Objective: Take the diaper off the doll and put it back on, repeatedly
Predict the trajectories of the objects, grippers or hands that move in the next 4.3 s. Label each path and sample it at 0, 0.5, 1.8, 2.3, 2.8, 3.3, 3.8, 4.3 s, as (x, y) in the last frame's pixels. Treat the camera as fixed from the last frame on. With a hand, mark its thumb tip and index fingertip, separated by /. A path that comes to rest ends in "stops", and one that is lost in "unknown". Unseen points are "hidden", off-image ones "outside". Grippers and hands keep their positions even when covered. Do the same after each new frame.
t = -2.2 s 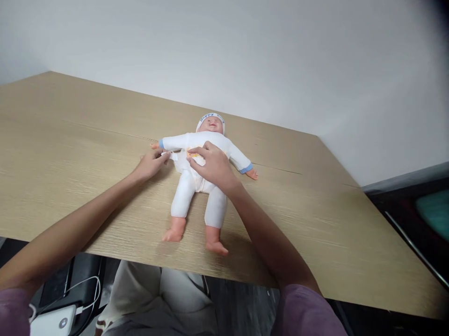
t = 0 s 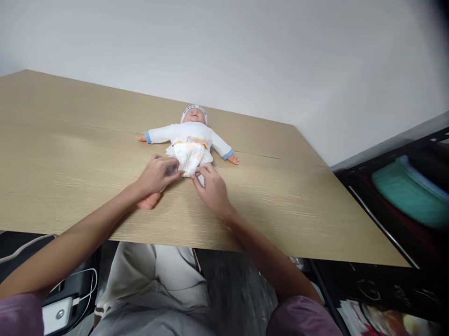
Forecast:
baby doll in white outfit: (191, 146) (191, 146) (191, 146) (191, 146) (190, 148) (196, 151) (197, 322) outside
white diaper with orange print: (189, 157) (189, 158) (189, 159) (188, 159) (189, 160) (197, 163) outside outside
left hand: (185, 172)/(175, 175) (184, 172)/(175, 171) (182, 162)/(178, 166) (173, 161)/(174, 161) (167, 140)/(160, 129) (177, 144)/(168, 143) (127, 332)/(134, 304) unknown
right hand: (193, 175)/(192, 177) (192, 176)/(195, 173) (195, 169)/(197, 172) (202, 175)/(201, 171) (216, 149)/(223, 140) (213, 147)/(214, 144) (222, 270)/(208, 237) (189, 296)/(184, 289)

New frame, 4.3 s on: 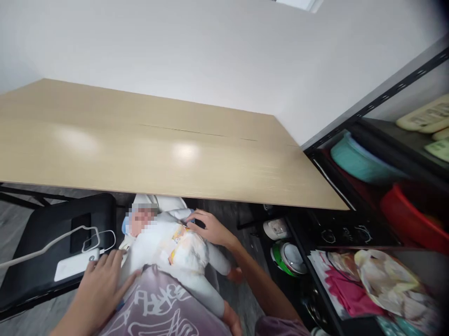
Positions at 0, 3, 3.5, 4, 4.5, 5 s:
baby doll in white outfit: (172, 250) (161, 246) (161, 246) (162, 247) (162, 250) (160, 253)
white diaper with orange print: (188, 252) (181, 222) (177, 216) (174, 204) (165, 200) (165, 200)
right hand: (186, 225)/(183, 224) (180, 215)/(185, 212) (178, 200)/(181, 195) (184, 201)/(185, 198) (179, 223)/(178, 206) (162, 225)/(166, 215)

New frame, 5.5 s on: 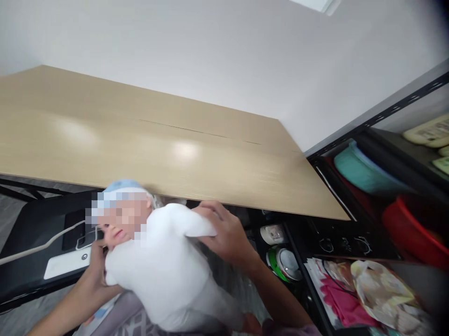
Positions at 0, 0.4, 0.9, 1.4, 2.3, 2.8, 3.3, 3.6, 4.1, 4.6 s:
baby doll in white outfit: (172, 271) (197, 211) (190, 171) (190, 142) (194, 125) (193, 124) stops
white diaper with orange print: (165, 203) (165, 203) (165, 203) (165, 203) (165, 203) (165, 203) (165, 203) (176, 223) (186, 258) (186, 202)
left hand: (131, 269)/(115, 245) (166, 199)/(162, 181) (166, 161)/(156, 157) (171, 133)/(161, 131) (170, 121)/(163, 114) (165, 116)/(164, 113) unknown
right hand: (193, 228)/(190, 213) (225, 199)/(231, 191) (216, 168)/(217, 162) (210, 139)/(212, 137) (217, 134)/(223, 122) (212, 138)/(224, 125) (206, 207)/(207, 196) (194, 216)/(191, 212) (193, 259)/(192, 243) (194, 216)/(196, 206)

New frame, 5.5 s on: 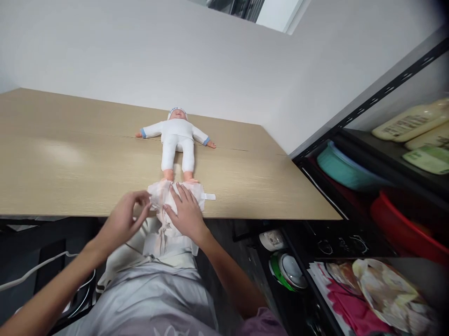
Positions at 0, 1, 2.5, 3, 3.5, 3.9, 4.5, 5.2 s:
baby doll in white outfit: (177, 136) (178, 135) (177, 127) (178, 131) (177, 135) stops
white diaper with orange print: (174, 217) (176, 220) hidden (178, 164) stops
left hand: (150, 205)/(151, 198) (189, 155)/(198, 155) (186, 131)/(191, 122) (184, 137)/(188, 128) (173, 157)/(177, 151) (151, 166)/(167, 163) (153, 165)/(168, 162) (165, 178)/(167, 163)

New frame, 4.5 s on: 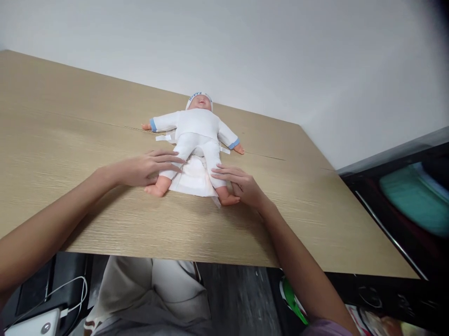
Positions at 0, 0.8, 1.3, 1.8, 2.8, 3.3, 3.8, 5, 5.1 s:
white diaper with orange print: (194, 175) (193, 173) (200, 158) (201, 139) (201, 159) (195, 161) stops
left hand: (162, 174)/(185, 174) (178, 194)/(181, 173) (187, 146)/(184, 149) (194, 115)/(188, 119) (214, 139)/(212, 136) (219, 158)/(215, 144) (214, 157)/(215, 141) (163, 154)/(158, 153) (161, 155)/(156, 155)
right hand: (227, 178)/(212, 178) (213, 187)/(201, 176) (224, 164)/(217, 168) (215, 121)/(214, 127) (225, 165)/(230, 165) (230, 160)/(234, 171) (209, 142)/(212, 147) (215, 159)/(207, 144) (215, 159)/(207, 144)

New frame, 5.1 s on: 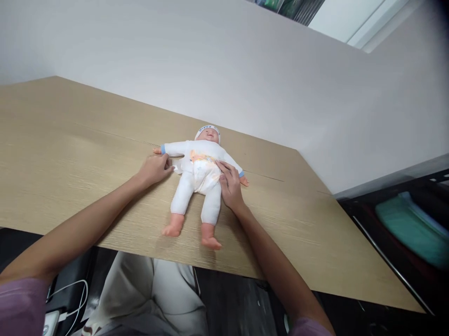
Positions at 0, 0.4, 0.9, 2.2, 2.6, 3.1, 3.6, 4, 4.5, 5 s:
right hand: (221, 174)/(215, 161) (221, 174)/(216, 160) (191, 156)/(190, 146) (186, 164)/(190, 126) (213, 137)/(213, 113) (203, 214)/(198, 212) (205, 193)/(205, 196) (202, 197)/(203, 191) (209, 190)/(219, 187) (207, 189)/(210, 194)

